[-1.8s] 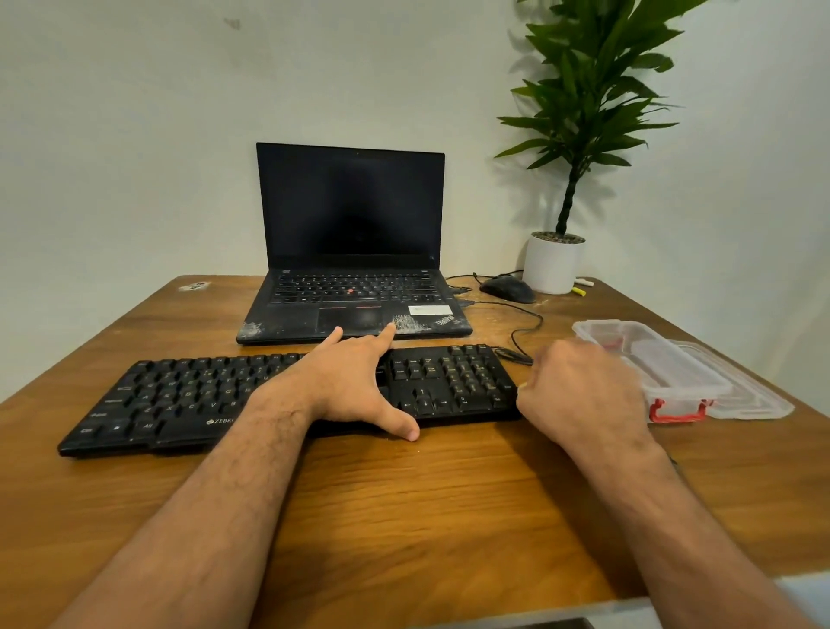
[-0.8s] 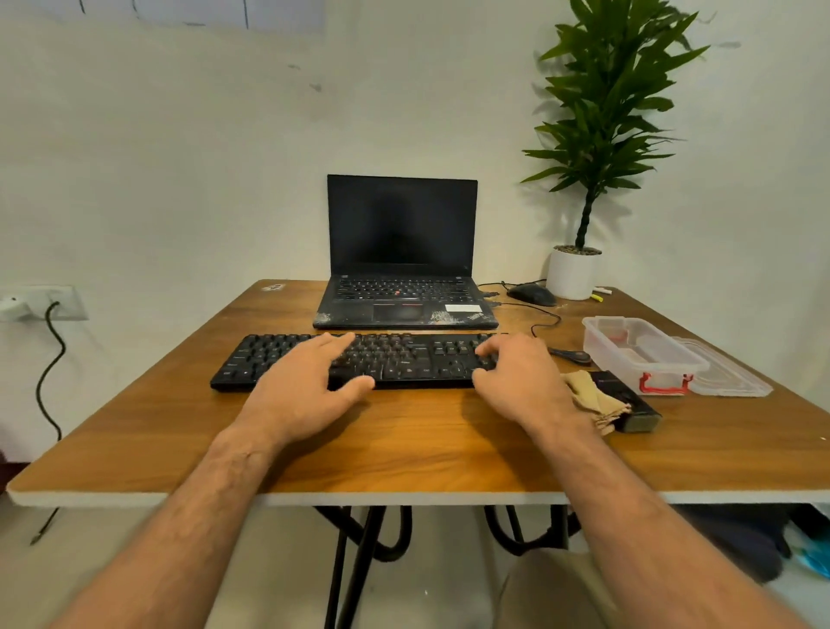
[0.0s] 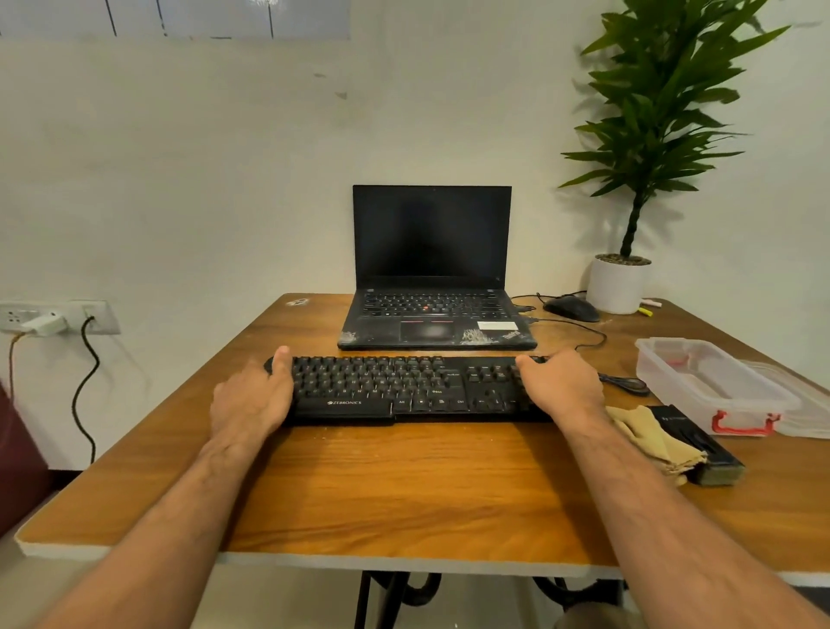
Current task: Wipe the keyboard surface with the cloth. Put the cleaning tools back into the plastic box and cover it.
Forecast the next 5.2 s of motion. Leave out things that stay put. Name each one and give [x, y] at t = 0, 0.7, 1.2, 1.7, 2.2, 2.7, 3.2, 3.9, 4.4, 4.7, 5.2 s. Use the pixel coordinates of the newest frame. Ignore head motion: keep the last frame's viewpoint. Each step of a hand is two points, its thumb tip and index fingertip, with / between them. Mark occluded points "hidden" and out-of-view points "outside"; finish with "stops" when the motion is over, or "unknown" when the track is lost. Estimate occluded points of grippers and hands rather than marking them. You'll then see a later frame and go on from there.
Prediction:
black external keyboard: [410, 388] [425, 345] stops
tan cleaning cloth: [655, 441] [655, 441] [655, 441] [655, 441] [655, 441] [655, 441] [628, 447] [580, 393] [557, 394] [571, 397] [577, 378]
left hand: [282, 341]/[268, 376] [302, 305]/[305, 334] [359, 320]/[301, 325] [371, 374]/[297, 319] [372, 372]/[295, 320] [394, 398]/[314, 337] [541, 429]/[471, 366] [567, 342]/[580, 343] [566, 338]/[561, 334] [579, 300]/[575, 336] [578, 320]/[593, 335]
right hand: [517, 354]/[540, 371] [529, 317]/[551, 310] [515, 324]/[545, 316] [485, 369]/[525, 316] [485, 371]/[524, 319] [513, 369]/[510, 342] [598, 439]/[625, 418] [586, 367]/[594, 341] [573, 360]/[588, 301] [591, 348]/[587, 338] [619, 348]/[602, 312]

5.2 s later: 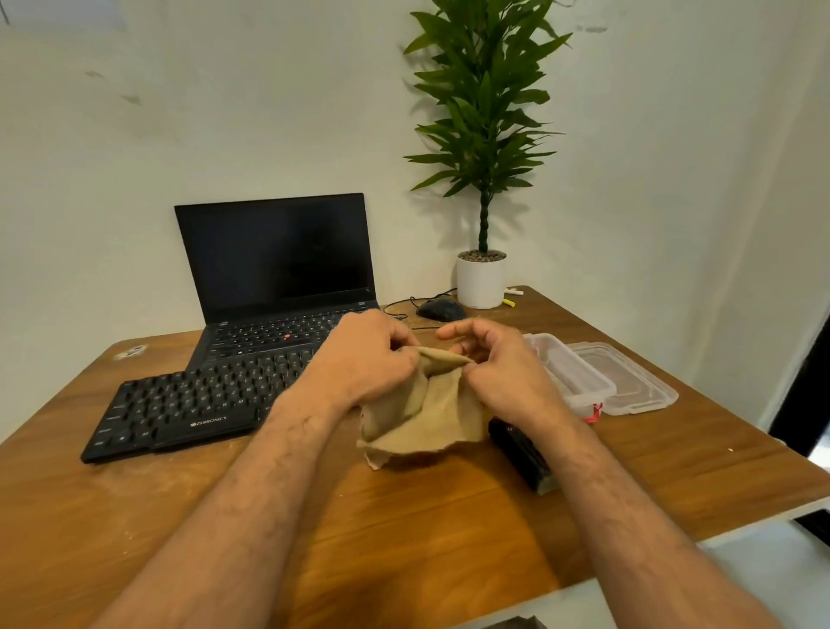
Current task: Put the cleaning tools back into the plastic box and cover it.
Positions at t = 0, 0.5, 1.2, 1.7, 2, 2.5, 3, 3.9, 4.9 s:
tan cleaning cloth: [421, 409] [421, 424] [404, 400] [437, 363] [484, 341] [534, 324] [591, 337] [557, 367] [602, 410]
black cleaning brush: [523, 455] [523, 455] [523, 455] [523, 455] [523, 455] [523, 455] [523, 455] [523, 455] [500, 437]
left hand: [412, 348]/[426, 363] [425, 349]/[425, 352] [416, 331]/[416, 354] [409, 329]/[441, 306] [401, 310]/[468, 367] [501, 340]/[506, 322] [562, 313]/[550, 331] [521, 354]/[518, 351] [456, 382]/[470, 374]
right hand: [454, 371]/[432, 337] [418, 368]/[418, 380] [424, 346]/[410, 352] [435, 360]/[432, 353] [473, 326]/[467, 319] [540, 348]/[518, 321] [579, 326]/[556, 287] [525, 368]/[533, 358] [492, 435]/[501, 412]

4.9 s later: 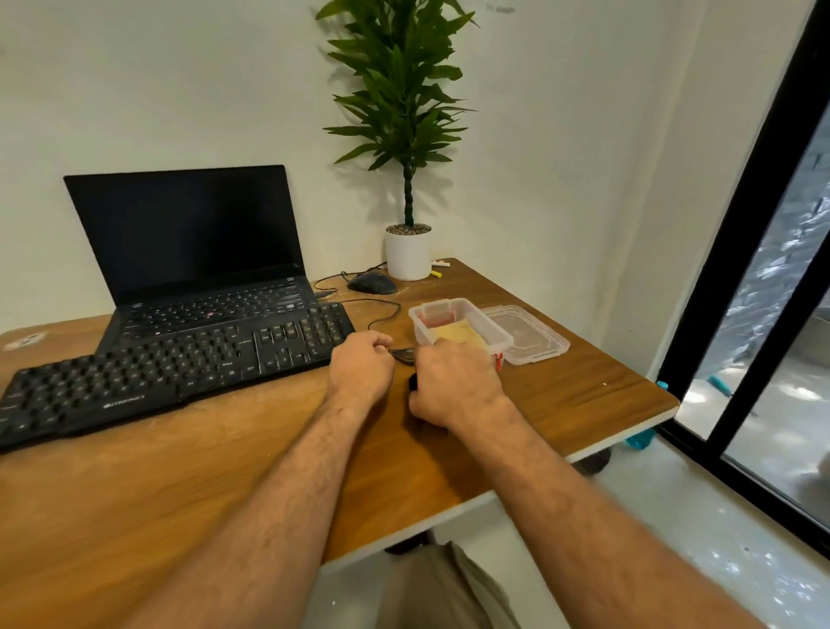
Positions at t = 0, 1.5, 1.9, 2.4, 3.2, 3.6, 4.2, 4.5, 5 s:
black cleaning brush: [416, 389] [455, 333] stops
clear plastic box lid: [524, 333] [514, 323] [509, 321] [477, 259] [460, 323] stops
left hand: [378, 345]/[392, 338] [435, 355]/[437, 314] [465, 359]/[440, 327] [459, 352]/[424, 314] [431, 317]/[423, 322] [426, 296]/[422, 312] [429, 292]/[436, 296] [462, 317]/[432, 306] [461, 319]/[432, 310]
right hand: [409, 388]/[418, 368] [511, 363]/[508, 347] [508, 344]/[510, 346] [523, 273]/[514, 280] [497, 327]/[505, 327] [478, 318]/[488, 319] [479, 323]/[483, 323] [483, 308]/[494, 330] [478, 335]/[490, 343]

